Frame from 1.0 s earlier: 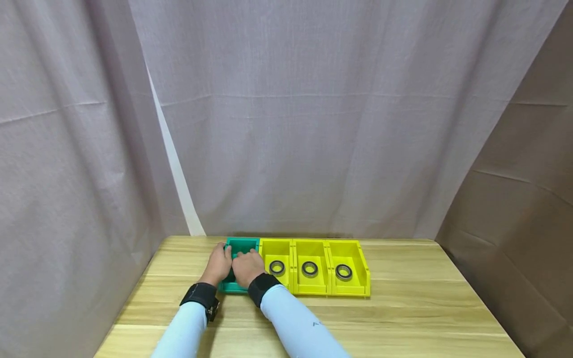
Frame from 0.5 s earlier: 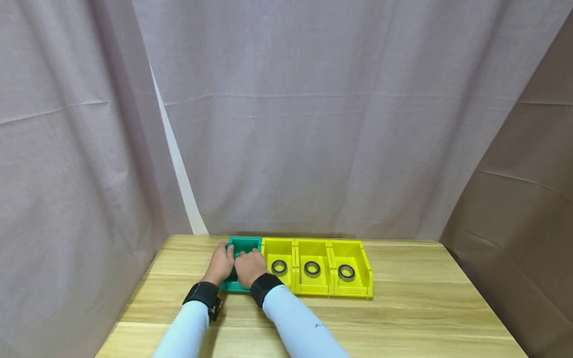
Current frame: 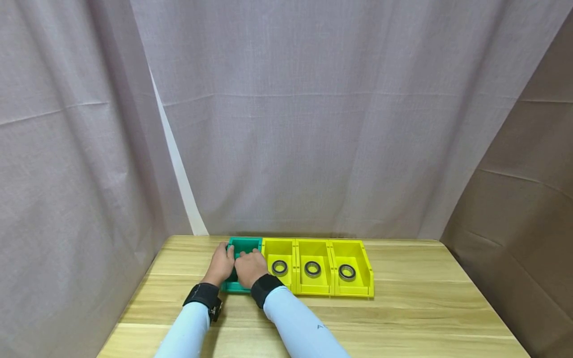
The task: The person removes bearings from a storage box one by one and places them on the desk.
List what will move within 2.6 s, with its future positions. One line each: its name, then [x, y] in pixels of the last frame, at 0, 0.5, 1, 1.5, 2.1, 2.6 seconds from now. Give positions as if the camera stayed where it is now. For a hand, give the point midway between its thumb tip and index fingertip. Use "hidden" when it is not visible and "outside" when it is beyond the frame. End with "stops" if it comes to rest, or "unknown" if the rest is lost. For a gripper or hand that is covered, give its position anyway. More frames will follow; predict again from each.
right hand: [250, 269] [251, 270] [249, 269] [247, 267] [242, 269] [243, 279]

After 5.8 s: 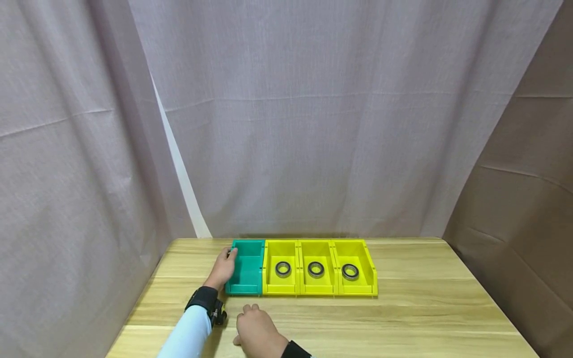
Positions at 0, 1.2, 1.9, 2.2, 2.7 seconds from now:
right hand: [249, 335] [246, 337] [246, 336] [245, 334] [275, 298]

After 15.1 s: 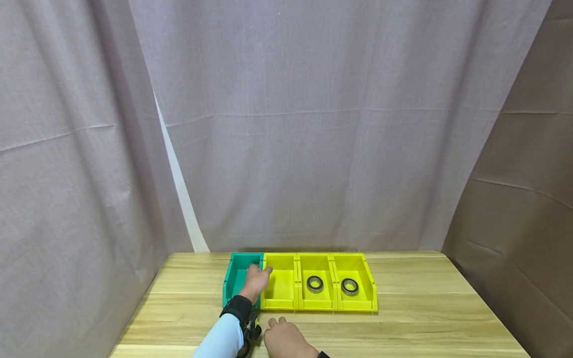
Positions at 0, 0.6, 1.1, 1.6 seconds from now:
right hand: [278, 351] [278, 349] [280, 340] [294, 307]

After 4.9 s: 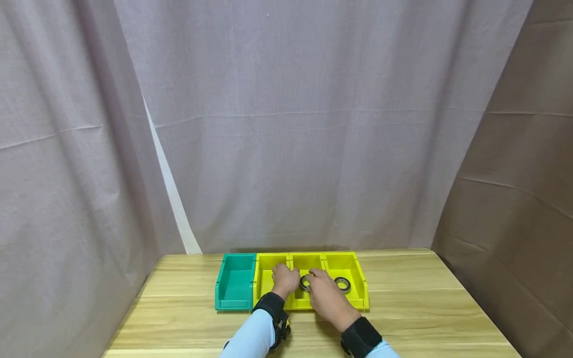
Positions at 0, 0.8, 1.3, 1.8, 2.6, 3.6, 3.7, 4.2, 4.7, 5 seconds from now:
black and silver ring bearing: [307, 283] hidden hidden hidden hidden hidden hidden [308, 288] [310, 299] [310, 302]
right hand: [316, 282] [311, 286] [311, 283] [311, 283] [312, 283] [310, 285] [310, 285] [311, 290] [313, 299] [314, 303]

